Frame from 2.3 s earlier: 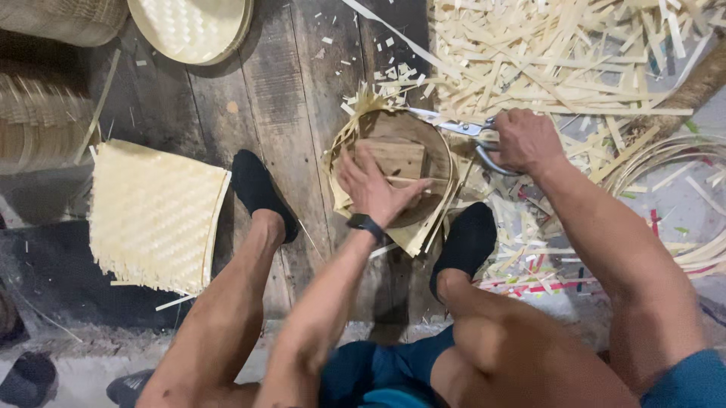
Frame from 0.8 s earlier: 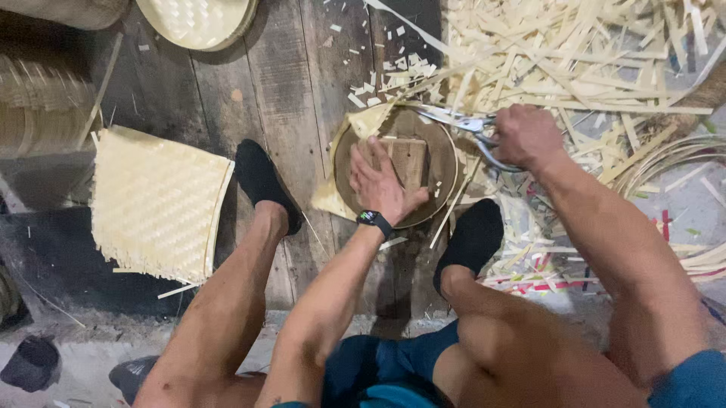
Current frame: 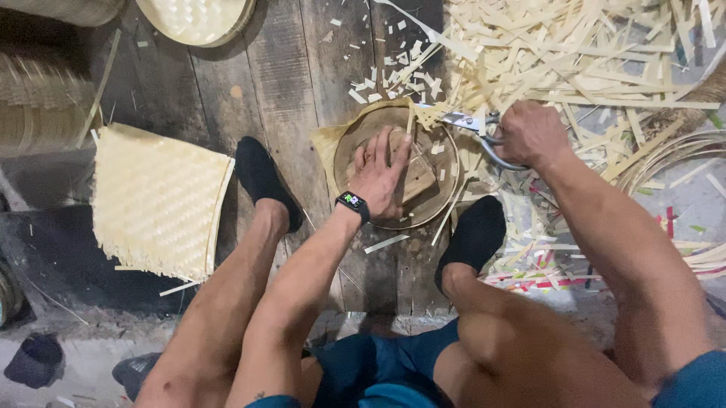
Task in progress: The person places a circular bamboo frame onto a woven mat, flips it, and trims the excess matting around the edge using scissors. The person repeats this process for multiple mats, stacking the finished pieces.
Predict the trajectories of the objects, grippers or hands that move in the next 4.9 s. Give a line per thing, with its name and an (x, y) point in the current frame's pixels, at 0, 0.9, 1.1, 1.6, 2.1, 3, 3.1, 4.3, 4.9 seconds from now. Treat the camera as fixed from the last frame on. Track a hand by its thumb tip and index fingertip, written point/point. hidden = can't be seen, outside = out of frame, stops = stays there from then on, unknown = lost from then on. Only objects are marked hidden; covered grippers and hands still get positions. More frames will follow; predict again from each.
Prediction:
large metal scissors: (472, 122) (465, 134) (470, 128) (488, 119) (532, 85) (584, 73) stops
round wooden mold with square block: (396, 167) (397, 168) (395, 168) (391, 170) (400, 174) (403, 173) (404, 172) (405, 156) (443, 141)
round woven bamboo tray: (394, 165) (397, 167) (395, 168) (391, 170) (400, 174) (403, 173) (404, 172) (405, 155) (428, 124)
left hand: (396, 214)/(405, 136) (414, 208)/(402, 134) (399, 216)/(412, 141) (425, 190)/(383, 130) (412, 157)/(389, 115) (346, 135)/(343, 143) (348, 154)/(347, 155) (375, 205)/(382, 202) (401, 165)/(388, 129)
right hand: (492, 141)/(517, 132) (483, 134)/(496, 117) (488, 142)/(502, 131) (485, 134)/(515, 126) (517, 103)/(534, 99) (457, 176)/(460, 175) (458, 176)/(457, 179) (451, 189)/(452, 176) (435, 155)/(438, 127)

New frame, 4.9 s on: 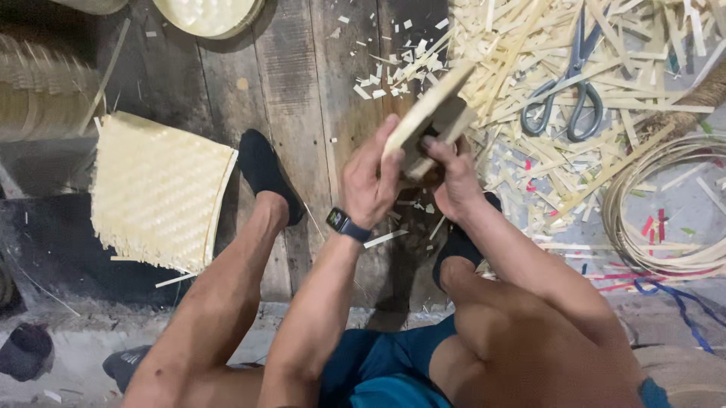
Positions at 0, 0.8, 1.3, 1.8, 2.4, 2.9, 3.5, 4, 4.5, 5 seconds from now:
round wooden mold with square block: (440, 127) (411, 141) (395, 141) (379, 141) (379, 141) (379, 141) (379, 141) hidden hidden hidden
round woven bamboo tray: (425, 111) (321, 123) (371, 134) (323, 42) outside outside stops
square woven bamboo mat: (161, 190) (161, 190) (161, 190) (161, 190) (161, 190) (161, 190) (134, 177) (331, 92) (386, 124) (375, 115)
left hand: (398, 151)/(386, 116) (237, 93)/(251, 99) (419, 137)/(398, 116) (319, 133)/(332, 112) (251, 59)/(244, 25) (235, 143)/(179, 110) (180, 158)/(168, 162) (374, 181)/(383, 163) (321, 144)/(314, 143) (317, 144)/(306, 140)
right hand: (430, 145)/(433, 120) (461, 151)/(431, 149) (454, 190)/(455, 190) (451, 200)/(453, 199) (453, 211)/(452, 204) (453, 210)/(453, 205) (448, 201)/(449, 197) (485, 138)/(454, 143) (447, 130)/(451, 126) (626, 198)/(629, 195)

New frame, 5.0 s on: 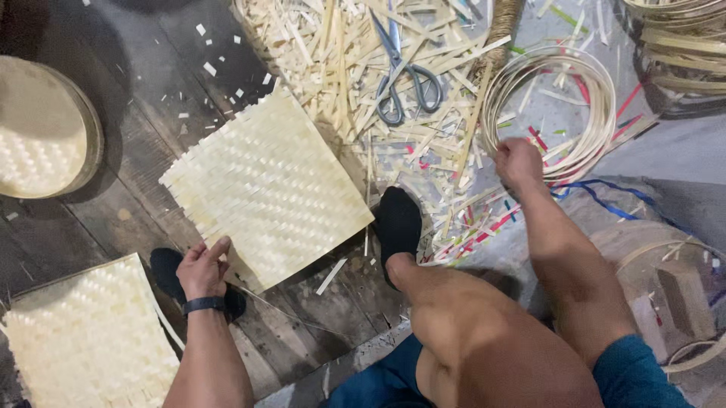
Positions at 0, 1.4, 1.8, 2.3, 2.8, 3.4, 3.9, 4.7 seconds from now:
square woven bamboo mat: (268, 187) (259, 216) (259, 216) (259, 216) (259, 216) (259, 216) (259, 203) (252, 209)
thin bamboo hoop: (548, 116) (243, 184) (251, 188) (281, 201) (277, 203) (286, 211) (274, 205) (259, 209)
left hand: (225, 240)/(214, 240) (120, 258)/(140, 276) (149, 259)/(167, 272) (235, 232)/(221, 222) (231, 234)/(223, 229) (239, 238)/(233, 234) (236, 162)/(240, 159) (235, 149)/(237, 164)
right hand: (496, 153)/(498, 149) (261, 92)/(287, 134) (296, 95)/(309, 136) (327, 167)/(324, 155) (330, 167)/(330, 158) (339, 171)/(341, 164) (297, 270)/(268, 239) (266, 143)/(272, 138)

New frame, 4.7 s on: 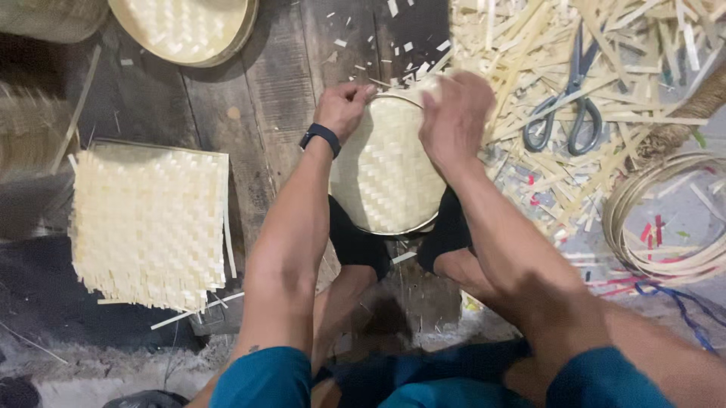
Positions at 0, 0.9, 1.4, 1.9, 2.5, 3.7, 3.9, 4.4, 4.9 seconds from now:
large metal scissors: (572, 91) (572, 91) (572, 91) (572, 91) (572, 91) (572, 91) (572, 91) (568, 103) (617, 160)
round wooden mold with square block: hidden hidden hidden hidden (410, 152) (415, 165) (415, 165) (403, 163) (397, 165)
square woven bamboo mat: (391, 161) (374, 163) (381, 186) (381, 186) (421, 155) (427, 169) (429, 167) (415, 168) (405, 171)
thin bamboo hoop: (391, 163) (380, 156) (384, 185) (384, 185) (420, 159) (427, 172) (428, 167) (414, 166) (405, 169)
left hand: (372, 82)/(363, 99) (325, 150)/(320, 151) (321, 157)/(319, 160) (318, 148)/(314, 148) (304, 152)/(334, 152) (442, 184)/(371, 159) (446, 194)/(383, 147) (443, 187)/(398, 135) (424, 198)/(397, 140)
right hand: (419, 93)/(425, 89) (319, 130)/(355, 121) (354, 95)/(367, 85) (488, 171)/(497, 160) (503, 118)/(478, 128) (550, 118)/(579, 104) (544, 129)/(582, 114) (540, 152)/(573, 125) (539, 174)/(536, 181)

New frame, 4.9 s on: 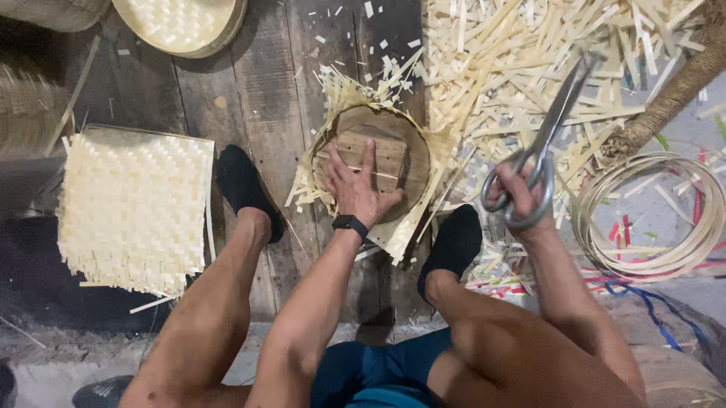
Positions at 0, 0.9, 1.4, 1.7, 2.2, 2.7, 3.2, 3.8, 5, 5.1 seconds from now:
large metal scissors: (542, 145) (455, 169) (461, 144) (451, 136) (454, 125) (457, 124) (443, 126) (443, 130) (429, 131) (421, 134)
left hand: (399, 196)/(371, 138) (414, 175)/(363, 135) (411, 192)/(376, 136) (406, 200)/(384, 139) (385, 219)/(402, 157) (418, 182)/(358, 140) (397, 215)/(383, 143) (399, 209)/(375, 145) (402, 193)/(371, 140) (407, 183)/(354, 145)
right hand: (505, 172)/(503, 180) (457, 183)/(482, 188) (473, 160)/(491, 151) (461, 156)/(488, 156) (469, 141)/(495, 140) (476, 149)/(490, 122) (453, 146)/(475, 123) (469, 142)/(474, 138) (463, 133)/(473, 119) (463, 139)/(482, 138)

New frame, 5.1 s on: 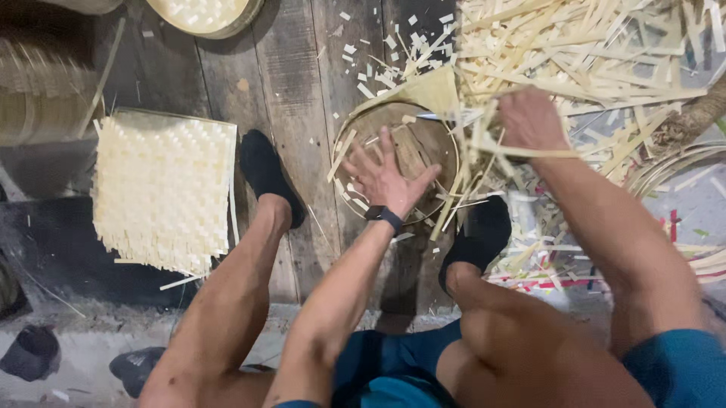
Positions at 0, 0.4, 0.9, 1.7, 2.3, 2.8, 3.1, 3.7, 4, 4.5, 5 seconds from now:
large metal scissors: (454, 119) (453, 116) (447, 119) (545, 69) (594, 79) (565, 76) stops
round wooden mold with square block: (396, 162) (393, 167) (401, 174) (403, 174) (397, 145) (424, 152) (424, 152) (412, 158) (420, 157) (422, 136) (423, 143)
square woven bamboo mat: (396, 160) (393, 167) (401, 174) (403, 174) (397, 145) (424, 152) (424, 152) (412, 158) (420, 157) (422, 136) (423, 143)
thin bamboo hoop: (396, 162) (393, 167) (401, 174) (403, 174) (397, 145) (424, 152) (424, 152) (412, 158) (420, 157) (422, 136) (423, 143)
left hand: (436, 171)/(381, 130) (426, 202)/(409, 135) (410, 219)/(430, 160) (409, 215)/(430, 162) (406, 158)/(365, 121) (386, 93)/(379, 87) (432, 101)/(427, 96) (350, 146)/(346, 146) (355, 145)/(346, 144) (387, 197)/(384, 199) (385, 190)/(374, 189)
right hand: (500, 123)/(521, 122) (494, 121)/(508, 112) (469, 135)/(470, 119) (534, 65)/(538, 65) (580, 78)/(606, 70) (538, 127)/(545, 125) (465, 156)/(470, 161) (570, 84)/(559, 82) (473, 165)/(472, 167) (471, 162)/(474, 164) (434, 161)/(489, 95)

